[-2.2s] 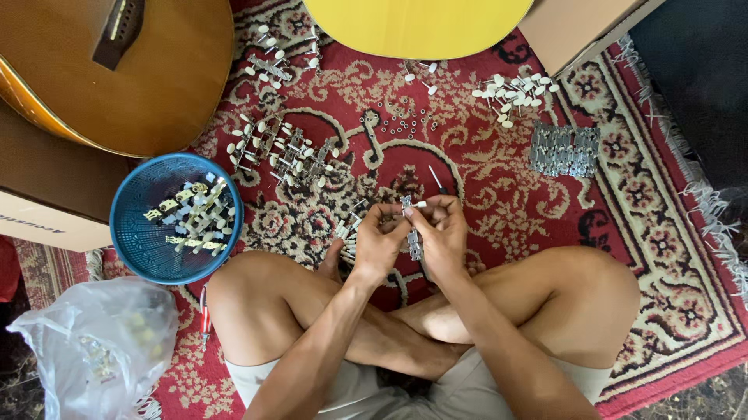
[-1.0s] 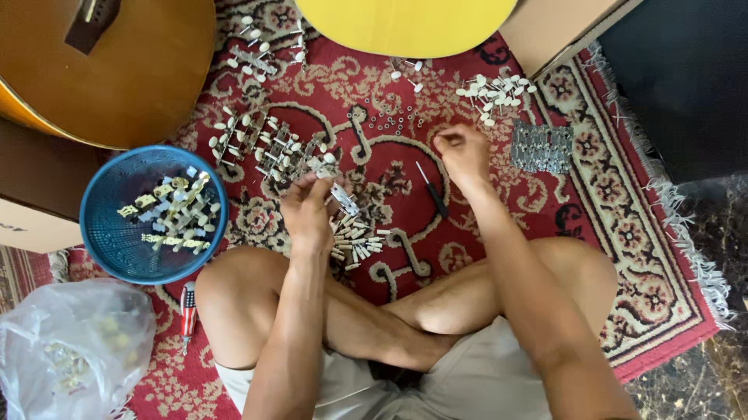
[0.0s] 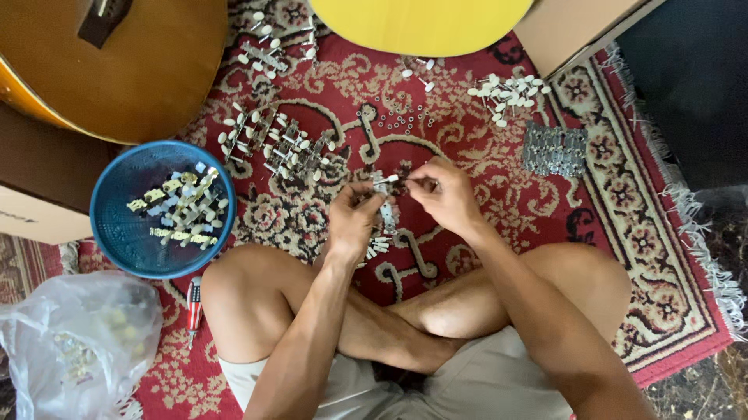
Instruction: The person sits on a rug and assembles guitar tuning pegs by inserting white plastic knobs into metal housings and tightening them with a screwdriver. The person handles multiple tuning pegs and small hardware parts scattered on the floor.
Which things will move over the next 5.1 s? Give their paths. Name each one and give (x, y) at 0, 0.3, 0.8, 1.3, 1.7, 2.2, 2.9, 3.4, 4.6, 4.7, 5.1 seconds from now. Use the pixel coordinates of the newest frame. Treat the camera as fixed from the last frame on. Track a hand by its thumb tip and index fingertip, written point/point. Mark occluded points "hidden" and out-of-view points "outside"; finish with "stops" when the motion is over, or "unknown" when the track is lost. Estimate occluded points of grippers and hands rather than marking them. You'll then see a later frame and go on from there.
metal tuner plate with white knob: (383, 199) (399, 202) (401, 200) (404, 204) (404, 214) (406, 216) (406, 215) (405, 227) (419, 202) stops
black-handled screwdriver: (441, 183) (441, 183) (441, 183) (441, 183) (441, 183) (441, 183) (440, 185) (449, 192) (468, 189) (466, 187) (460, 189)
left hand: (389, 194)/(379, 186) (401, 203)/(392, 191) (405, 196)/(395, 188) (408, 203)/(399, 193) (407, 204)/(398, 199) (407, 205)/(400, 204) (411, 207)/(403, 201) (411, 218)/(403, 208) (421, 193)/(415, 189) stops
right hand: (410, 188)/(412, 182) (410, 202)/(410, 194) (408, 199)/(407, 194) (407, 198)/(408, 198) (404, 199)/(415, 201) (405, 202)/(413, 193) (441, 193)/(454, 181) (459, 205)/(455, 198) (478, 188)/(476, 187) (478, 185)/(476, 185) (472, 186)/(471, 186)

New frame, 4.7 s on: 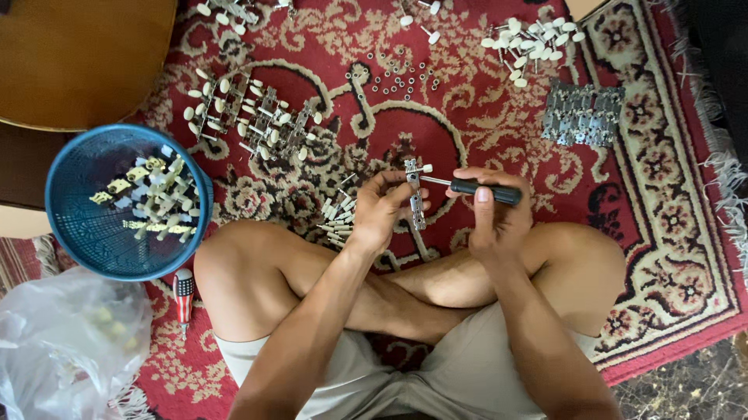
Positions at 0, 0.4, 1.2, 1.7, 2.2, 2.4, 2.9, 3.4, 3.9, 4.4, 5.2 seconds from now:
metal tuner plate with white knob: (415, 192) (414, 195) (412, 187) (401, 176) stops
black-handled screwdriver: (470, 187) (461, 189) (444, 202) (441, 195) stops
left hand: (418, 184)/(412, 176) (418, 185)/(412, 178) (412, 188)/(407, 178) (398, 183)/(392, 176) (397, 184)/(393, 176) (396, 184)/(391, 175) (398, 188)/(402, 169) (396, 187)/(398, 170) (398, 189)/(401, 172) (399, 190)/(401, 172) (398, 191)/(390, 171)
right hand: (485, 188)/(483, 185) (478, 189)/(476, 186) (440, 204)/(444, 197) (437, 197)/(442, 192) (432, 205)/(441, 187) (433, 203)/(439, 193) stops

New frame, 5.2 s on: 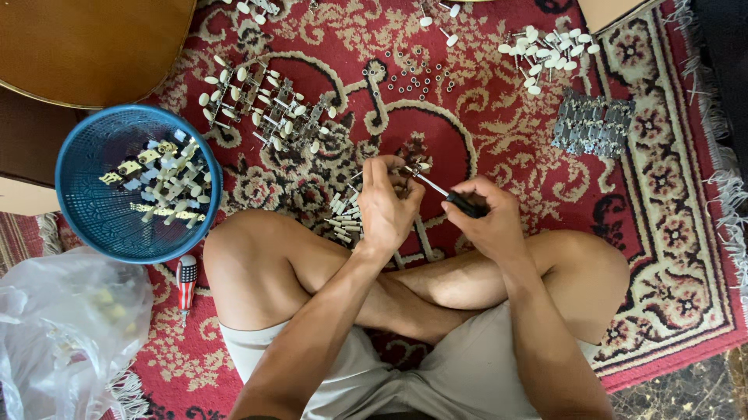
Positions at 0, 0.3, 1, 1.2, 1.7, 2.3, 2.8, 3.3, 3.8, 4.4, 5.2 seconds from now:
metal tuner plate with white knob: (410, 174) (411, 175) (411, 174) (411, 175) (407, 174) (411, 177) (421, 196) (429, 204) stops
black-handled screwdriver: (451, 196) (452, 195) (452, 194) (450, 194) (446, 196) (450, 200) (465, 188) (460, 189) (453, 191) (458, 186) (496, 178)
left hand: (409, 187)/(403, 167) (409, 188)/(402, 170) (408, 186)/(401, 170) (410, 185)/(402, 169) (407, 185)/(399, 170) (408, 188)/(408, 168) (426, 189)/(422, 175) (438, 197)/(435, 181) stops
right hand: (444, 206)/(451, 191) (444, 205)/(453, 189) (446, 198)/(445, 190) (445, 196)/(441, 188) (446, 200)/(445, 189) (447, 201)/(445, 199) (459, 189)/(474, 172) (458, 190)/(463, 172) (456, 198)/(465, 189) (462, 195)/(468, 181) (516, 169)/(535, 154)

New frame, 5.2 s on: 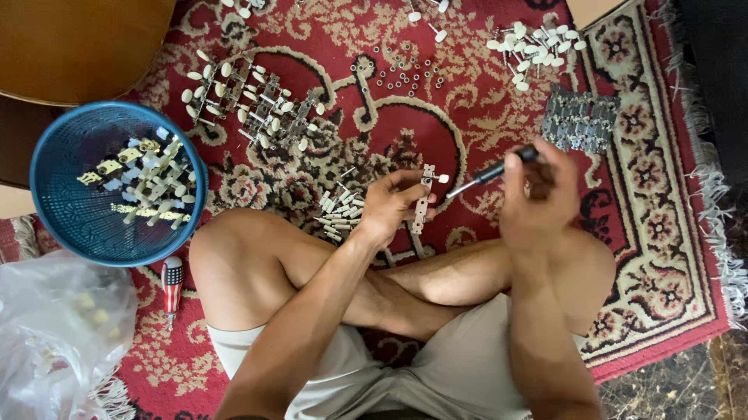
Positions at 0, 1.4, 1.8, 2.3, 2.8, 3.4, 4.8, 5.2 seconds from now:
black-handled screwdriver: (490, 174) (447, 185) (447, 186) (488, 183) (474, 183) (462, 187) (457, 194) (456, 193)
right hand: (510, 164)/(529, 149) (457, 176)/(457, 177) (441, 184)/(453, 168) (491, 190)/(545, 170) (474, 188)/(516, 174) (465, 194)/(493, 186) (466, 205)/(473, 198) (463, 207)/(469, 203)

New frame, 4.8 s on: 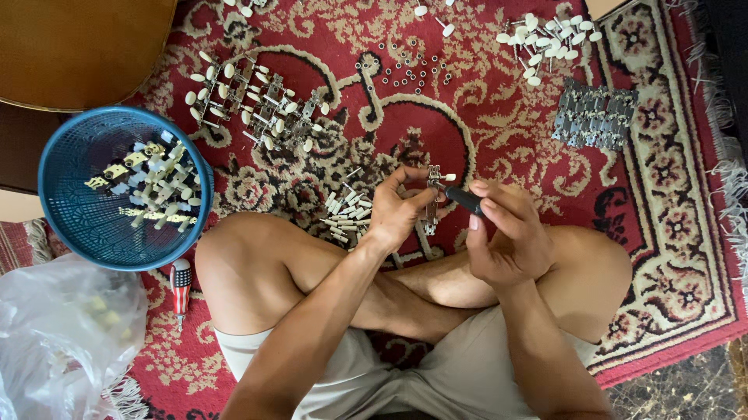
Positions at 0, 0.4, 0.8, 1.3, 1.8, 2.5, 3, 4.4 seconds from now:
metal tuner plate with white knob: (432, 199) (433, 201) (433, 203) (433, 203) (434, 203) (404, 171) (407, 172) (413, 176)
black-handled screwdriver: (464, 199) (463, 199) (463, 202) (466, 202) (467, 202) (451, 185) (453, 191) (455, 195)
left hand: (438, 191)/(433, 175) (436, 192)/(433, 176) (438, 193)/(435, 178) (438, 194)/(435, 178) (438, 195)/(435, 179) (405, 177)/(400, 165) (403, 180)/(389, 157) (408, 184)/(410, 165)
right hand: (473, 210)/(480, 204) (470, 213)/(476, 209) (473, 213)/(476, 211) (465, 212)/(480, 215) (470, 213)/(482, 217) (460, 190)/(461, 180) (450, 197)/(451, 180) (447, 204)/(453, 189)

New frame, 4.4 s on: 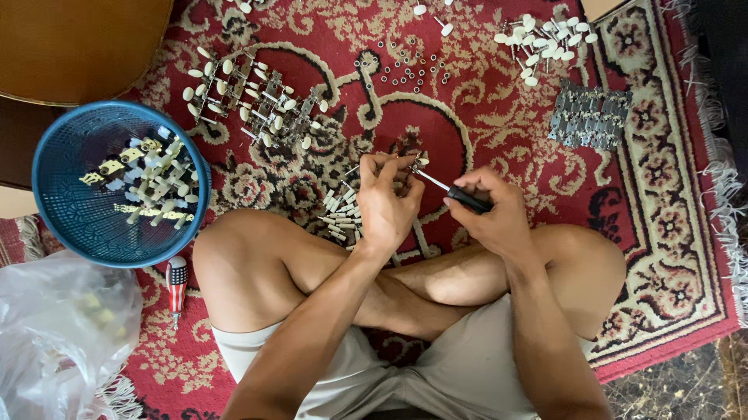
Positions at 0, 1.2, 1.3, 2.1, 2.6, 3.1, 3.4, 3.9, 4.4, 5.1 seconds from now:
left hand: (407, 180)/(409, 162) (412, 180)/(390, 156) (413, 180)/(389, 157) (413, 182)/(396, 155) (411, 182)/(398, 151) (414, 181)/(415, 151) (413, 180)/(417, 153) (415, 167)/(422, 150) (418, 170)/(423, 155) (413, 167)/(422, 145)

